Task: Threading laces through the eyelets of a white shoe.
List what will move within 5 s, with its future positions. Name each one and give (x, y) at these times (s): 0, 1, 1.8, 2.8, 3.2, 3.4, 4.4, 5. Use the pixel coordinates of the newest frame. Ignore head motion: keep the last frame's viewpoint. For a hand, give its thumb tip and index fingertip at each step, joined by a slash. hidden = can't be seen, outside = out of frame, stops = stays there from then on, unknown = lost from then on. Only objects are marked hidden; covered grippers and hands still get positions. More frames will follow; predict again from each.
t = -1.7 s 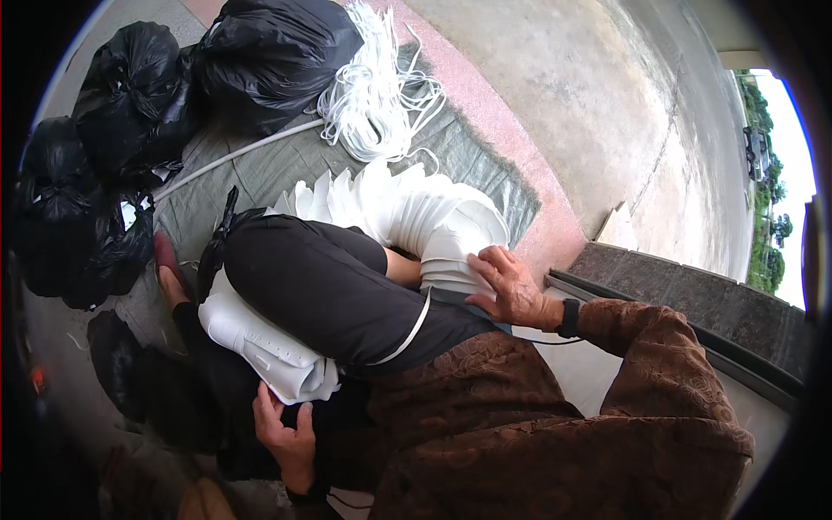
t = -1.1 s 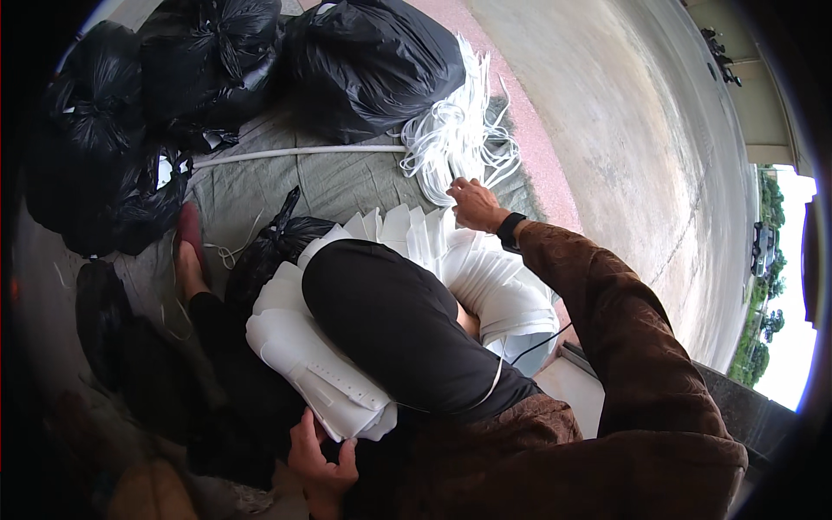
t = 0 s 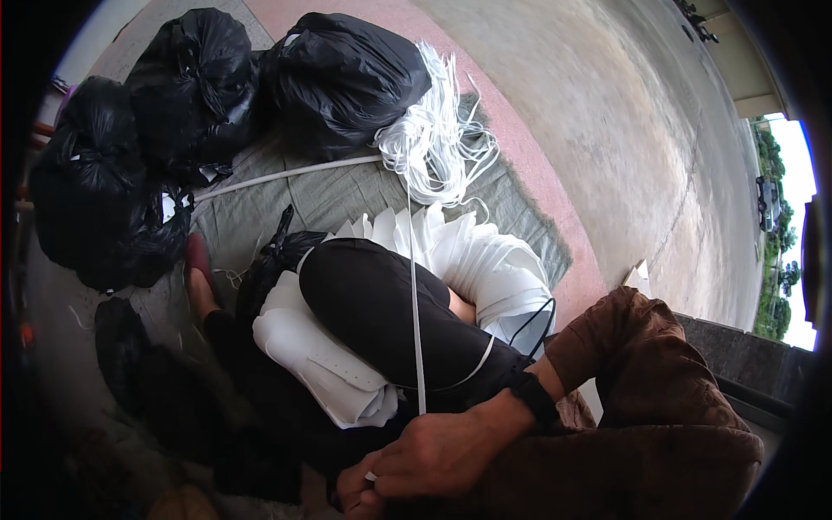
flat white shoelace: (416, 312) (321, 340) (302, 362) (304, 354) (304, 363) (296, 343) (262, 372) (249, 380)
left hand: (367, 485)/(376, 447) (233, 481)/(229, 468) (308, 378)/(299, 376) (302, 375)/(275, 378) (340, 402)/(294, 388) (326, 386)/(283, 373) (320, 387)/(284, 380) (316, 373)/(283, 368)
right hand: (412, 497)/(376, 487) (446, 193)/(455, 203) (328, 348)/(322, 343) (330, 333)/(321, 323) (333, 353)/(316, 336) (338, 375)/(313, 325) (332, 373)/(302, 315) (319, 367)/(305, 367)

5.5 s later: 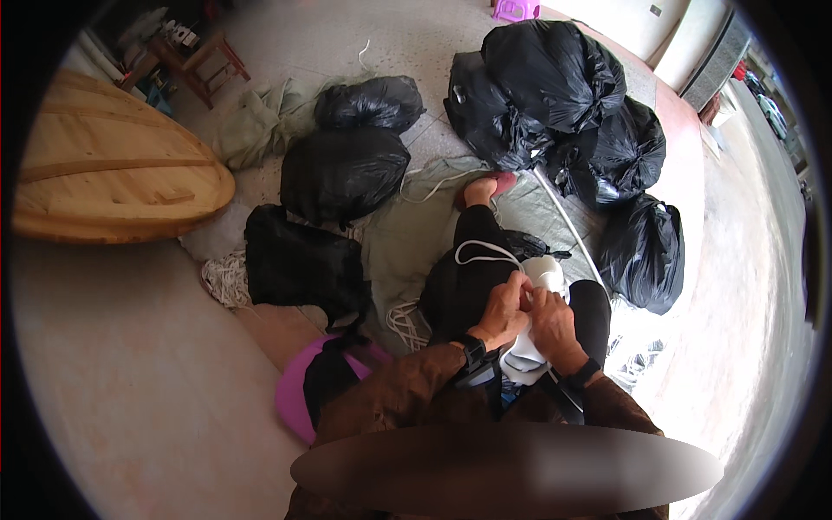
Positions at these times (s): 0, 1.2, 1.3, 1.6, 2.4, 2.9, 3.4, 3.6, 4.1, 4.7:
flat white shoelace: (497, 252) (530, 302) (531, 304) (534, 310) (529, 323) (544, 305) (630, 280) (671, 289) (534, 312) (531, 317)
left hand: (524, 310)/(529, 288) (547, 321)/(537, 317) (547, 317)/(537, 307) (544, 323)/(539, 310) (526, 314)/(517, 315) (536, 303)/(545, 305) (505, 271)/(502, 250) (566, 326)/(568, 289) (355, 285)/(352, 278) (520, 332)/(530, 305)
right hand: (533, 312)/(536, 298) (546, 334)/(553, 322) (544, 333)/(551, 322) (545, 334)/(546, 323) (535, 323)/(539, 316) (548, 327)/(543, 324) (474, 262)/(481, 261) (694, 171)/(686, 175) (632, 336)/(632, 344) (545, 325)/(548, 311)

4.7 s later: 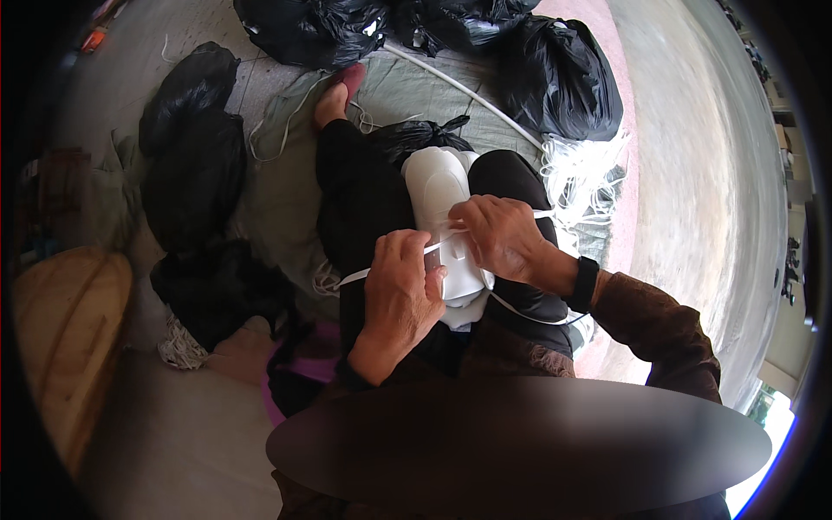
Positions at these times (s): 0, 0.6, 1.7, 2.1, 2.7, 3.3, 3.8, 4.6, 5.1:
flat white shoelace: (439, 240) (457, 244) (442, 232) (430, 230) (433, 239) (452, 230) (448, 232) (446, 229) (421, 227)
left hand: (434, 267)/(427, 233) (447, 272)/(453, 208) (290, 238)/(276, 274) (117, 342)/(119, 344) (398, 247)/(396, 247) (428, 254)/(429, 240) (435, 257)/(424, 232) (453, 258)/(448, 254) (428, 230)/(442, 229)
right hand: (466, 237)/(459, 222) (461, 242)/(478, 243) (499, 242)/(511, 239) (487, 229)/(489, 228) (474, 235)/(475, 232) (473, 232)/(477, 226) (471, 248)/(482, 219) (477, 244)/(477, 236) (441, 250)/(442, 241)

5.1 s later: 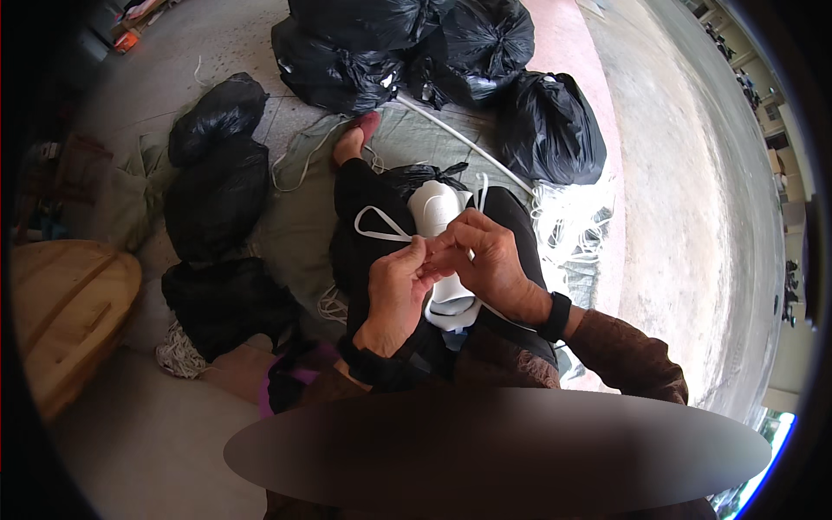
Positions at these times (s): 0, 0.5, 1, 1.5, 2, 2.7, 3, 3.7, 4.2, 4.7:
flat white shoelace: (422, 240) (453, 249) (451, 249) (452, 261) (447, 254) (442, 250) (435, 255) (446, 256) (445, 255) (434, 259)
left hand: (428, 243)/(439, 245) (187, 300)/(195, 301) (436, 260)/(427, 250) (430, 252)/(424, 248) (433, 272)/(415, 276) (140, 263)/(143, 273) (198, 275)/(203, 270) (425, 265)/(421, 261) (412, 284)/(428, 263) (443, 340)/(449, 319)
right hand: (438, 260)/(439, 251) (656, 195)/(653, 201) (470, 251)/(482, 249) (470, 290)/(483, 289) (462, 239)/(476, 241) (477, 264)/(482, 260) (470, 253)/(476, 254) (467, 258)/(474, 257) (484, 261)/(481, 253) (462, 281)/(458, 275)

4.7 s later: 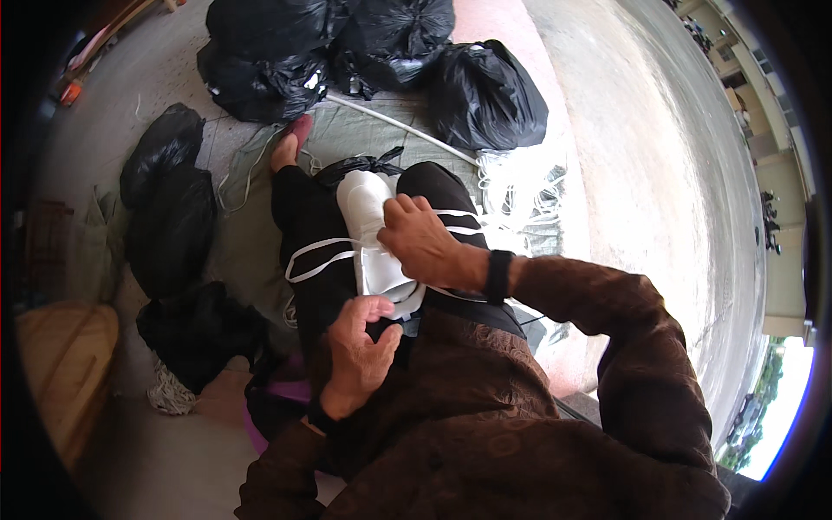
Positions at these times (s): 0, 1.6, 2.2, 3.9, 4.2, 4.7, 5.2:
flat white shoelace: (368, 242) (346, 244) (348, 249) (369, 256) (379, 244) (381, 232) (379, 240)
left hand: (390, 323)/(391, 300) (254, 298)/(265, 304) (347, 300)/(301, 232) (326, 301)/(316, 296) (372, 263)/(359, 279) (342, 269)/(343, 264) (360, 252)/(361, 273)
right hand: (402, 259)/(395, 254) (353, 388)/(343, 381) (380, 248)/(368, 227) (412, 307)/(414, 292) (398, 294)/(405, 285) (411, 212)/(418, 211) (400, 212)/(406, 213)

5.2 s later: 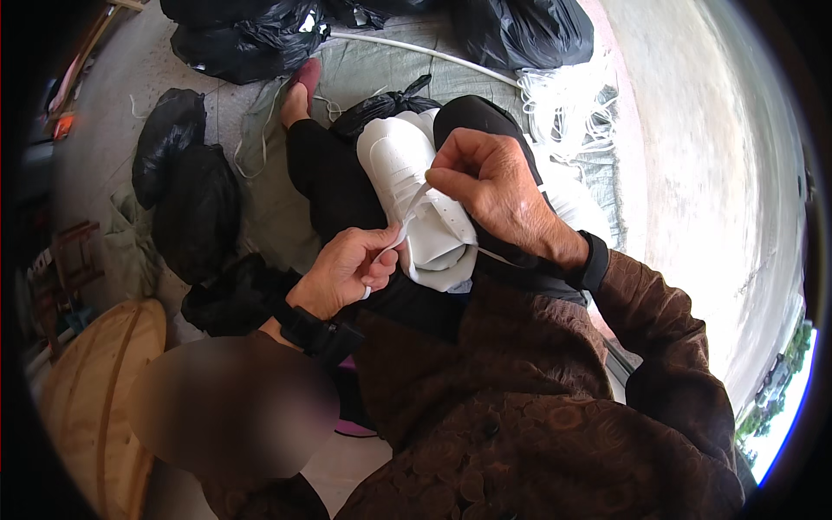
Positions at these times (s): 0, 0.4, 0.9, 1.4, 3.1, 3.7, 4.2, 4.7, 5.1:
flat white shoelace: (413, 208) (409, 216) (385, 217) (402, 214) (429, 204) (415, 213) (417, 208) (410, 216) (420, 207)
left hand: (394, 220)/(399, 243) (372, 260)/(373, 230) (166, 324)/(169, 316) (397, 213)/(394, 209) (312, 282)/(309, 296) (384, 240)/(370, 212) (209, 300)/(214, 317) (386, 254)/(387, 248) (398, 223)/(390, 219)
right hand: (435, 178)/(443, 175) (441, 183)/(449, 178) (445, 268)/(448, 275) (434, 240)/(438, 255) (675, 104)/(669, 99) (458, 220)/(468, 216) (612, 79)/(622, 93) (485, 174)/(477, 167) (469, 204)/(470, 201)

